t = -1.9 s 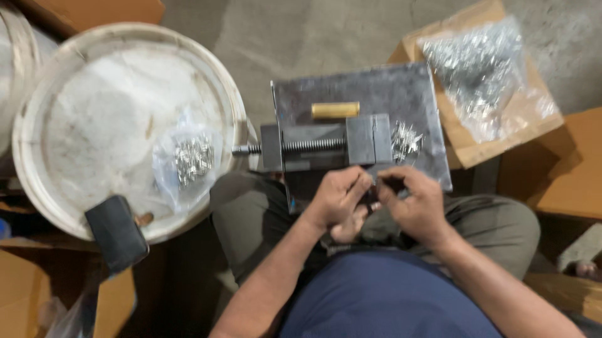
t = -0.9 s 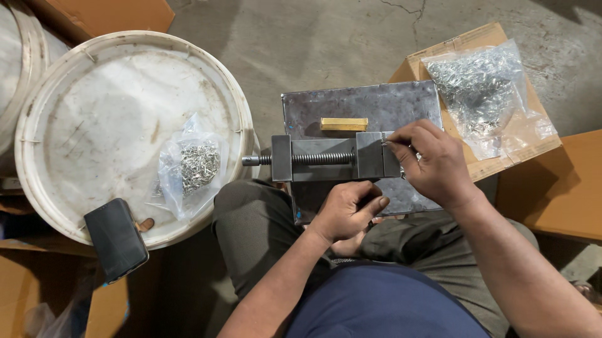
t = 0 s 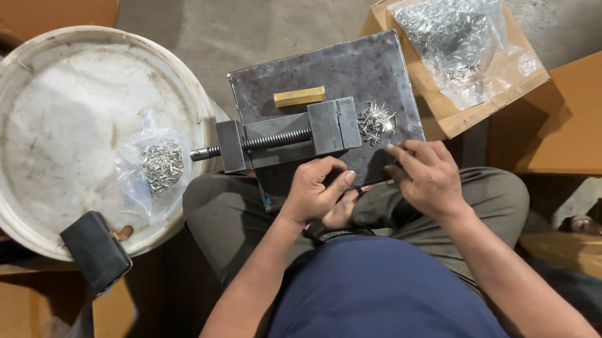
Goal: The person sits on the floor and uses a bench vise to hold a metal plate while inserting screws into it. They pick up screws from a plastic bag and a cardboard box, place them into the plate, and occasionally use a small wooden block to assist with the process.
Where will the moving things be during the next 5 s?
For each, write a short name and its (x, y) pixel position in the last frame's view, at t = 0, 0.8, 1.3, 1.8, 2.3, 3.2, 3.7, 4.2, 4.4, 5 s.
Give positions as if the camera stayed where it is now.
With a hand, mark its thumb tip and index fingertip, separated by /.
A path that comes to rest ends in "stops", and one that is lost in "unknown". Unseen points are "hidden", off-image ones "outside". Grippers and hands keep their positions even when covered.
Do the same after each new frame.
small silver screw: hidden (366, 177) (360, 145) (342, 110) hidden hidden hidden hidden hidden hidden
left hand: (352, 176)/(345, 173) (358, 179)/(357, 159) (355, 172)/(353, 161) (356, 173)/(353, 162) (354, 173)/(351, 162) (355, 175)/(351, 166) (358, 176)/(353, 167) (357, 174)/(363, 160) (358, 182)/(372, 169) (352, 171)/(350, 167)
right hand: (391, 168)/(389, 148) (374, 181)/(374, 176) (369, 147)/(370, 139) (351, 115)/(351, 107) (381, 124)/(376, 116) (394, 141)/(390, 134) (392, 147)/(394, 131) (368, 173)/(371, 144) (373, 176)/(367, 147) (365, 173)/(362, 162)

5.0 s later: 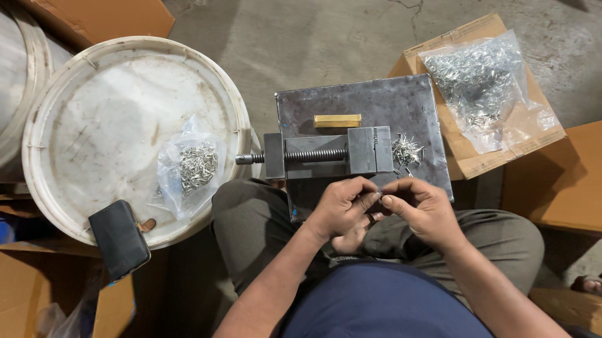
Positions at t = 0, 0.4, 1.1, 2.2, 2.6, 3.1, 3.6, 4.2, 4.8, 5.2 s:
small silver screw: (380, 192) (389, 177) (378, 138) hidden hidden hidden hidden hidden hidden hidden
left hand: (376, 196)/(375, 193) (378, 201)/(375, 184) (378, 197)/(375, 188) (378, 199)/(372, 193) (377, 200)/(372, 192) (380, 200)/(374, 191) (382, 201)/(384, 182) (384, 197)/(383, 189) (387, 203)/(382, 203) (385, 202)/(385, 198)
right hand: (388, 200)/(385, 190) (394, 179)/(395, 174) (387, 140)/(388, 135) (417, 188)/(418, 178) (400, 182)/(404, 176) (406, 175)/(413, 173) (395, 189)/(397, 183) (388, 186)/(392, 181) (397, 174)/(405, 168) (388, 179)/(398, 180)

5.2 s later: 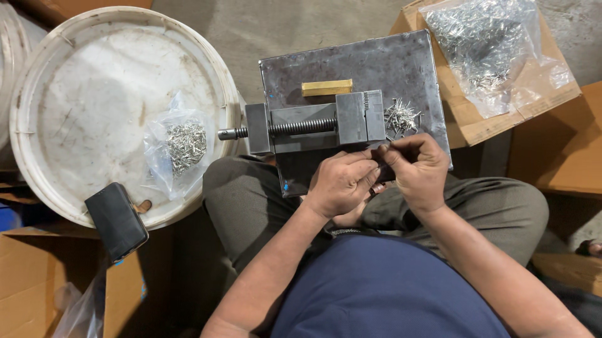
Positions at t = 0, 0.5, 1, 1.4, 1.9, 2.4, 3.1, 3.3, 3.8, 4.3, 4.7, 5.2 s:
small silver screw: hidden hidden (374, 163) (392, 132) (369, 108) hidden hidden hidden hidden hidden hidden hidden
small silver screw: hidden (381, 164) (376, 165) (372, 165) (336, 66) (345, 87) (359, 101) (363, 98) (366, 105) (370, 112) (369, 112) hidden
left hand: (379, 172)/(378, 167) (375, 169)/(375, 163) (371, 170)/(373, 167) (365, 166)/(372, 171) (326, 70)/(341, 80) (342, 93)/(345, 90) (358, 104)/(355, 100) (360, 104)/(357, 99) (362, 109)/(361, 103) (356, 104)/(352, 104) stops
right hand: (383, 148)/(394, 148) (391, 150)/(390, 142) (389, 171)/(382, 160) (398, 138)/(400, 130) (375, 114)/(374, 106) (392, 98)/(386, 90) (366, 107)/(365, 99) (373, 103)/(372, 99) (377, 115)/(378, 108) (383, 115)/(384, 108) (377, 120)/(378, 111) (382, 109)/(379, 96)

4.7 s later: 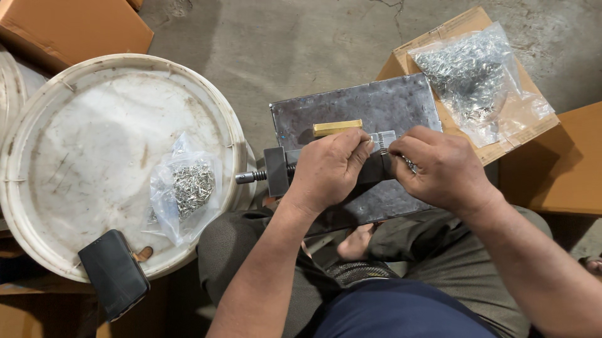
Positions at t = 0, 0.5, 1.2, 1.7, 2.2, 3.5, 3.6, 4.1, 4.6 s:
small silver screw: hidden hidden (380, 145) (370, 128) (382, 151) (387, 154) (387, 155) (387, 153) hidden
left hand: (373, 145)/(367, 144) (373, 144)/(367, 145) (375, 152)/(380, 155) (364, 135)/(366, 140) (380, 148)/(376, 143) (318, 102)/(330, 107) (319, 102)/(331, 107) (337, 108)/(344, 115) (376, 143)/(378, 152)
right hand: (393, 159)/(394, 151) (397, 148)/(393, 136) (392, 151)/(394, 144) (407, 142)/(406, 136) (390, 156)/(399, 140) (394, 158)/(397, 154) (394, 158)/(397, 153) (394, 157)/(397, 151) (402, 153)/(399, 140)

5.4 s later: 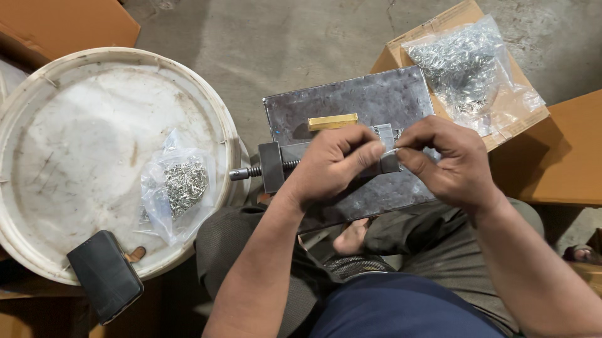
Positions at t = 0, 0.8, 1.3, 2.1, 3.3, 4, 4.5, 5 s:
small silver screw: hidden hidden hidden (418, 143) (383, 147) (385, 150) (384, 154) hidden
left hand: (380, 149)/(379, 155) (329, 101)/(331, 98) (331, 105)/(330, 100) (399, 160)/(386, 137) (335, 105)/(341, 110) (331, 104)/(334, 107) (332, 105)/(333, 108) (340, 110)/(336, 112)
right hand: (399, 152)/(402, 145) (398, 156)/(387, 145) (407, 173)/(407, 164) (434, 143)/(429, 143) (394, 151)/(391, 142) (395, 154)/(394, 146) (395, 161)/(392, 151) (419, 170)/(421, 161)

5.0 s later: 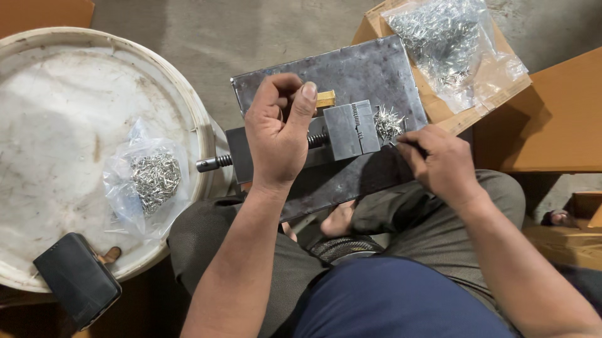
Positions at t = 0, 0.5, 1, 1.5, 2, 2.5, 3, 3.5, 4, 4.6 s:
small silver screw: hidden hidden hidden hidden hidden (391, 156) (390, 156) (382, 175) (372, 193) (366, 136)
left hand: (311, 86)/(308, 88) (332, 172)/(324, 172) (342, 197)/(332, 193) (340, 197)/(333, 193) (341, 199)/(332, 196) (349, 200)/(339, 185) (360, 201)/(349, 187) (384, 183)/(378, 161) (368, 189)/(366, 193) (358, 175)/(361, 187)
right hand: (400, 147)/(402, 137) (392, 153)/(395, 148) (380, 149)/(381, 144) (380, 142)/(369, 128) (387, 164)/(371, 148) (406, 163)/(405, 154) (396, 159)/(399, 152) (398, 169)/(393, 175) (381, 188)/(381, 181) (374, 137)/(378, 131)

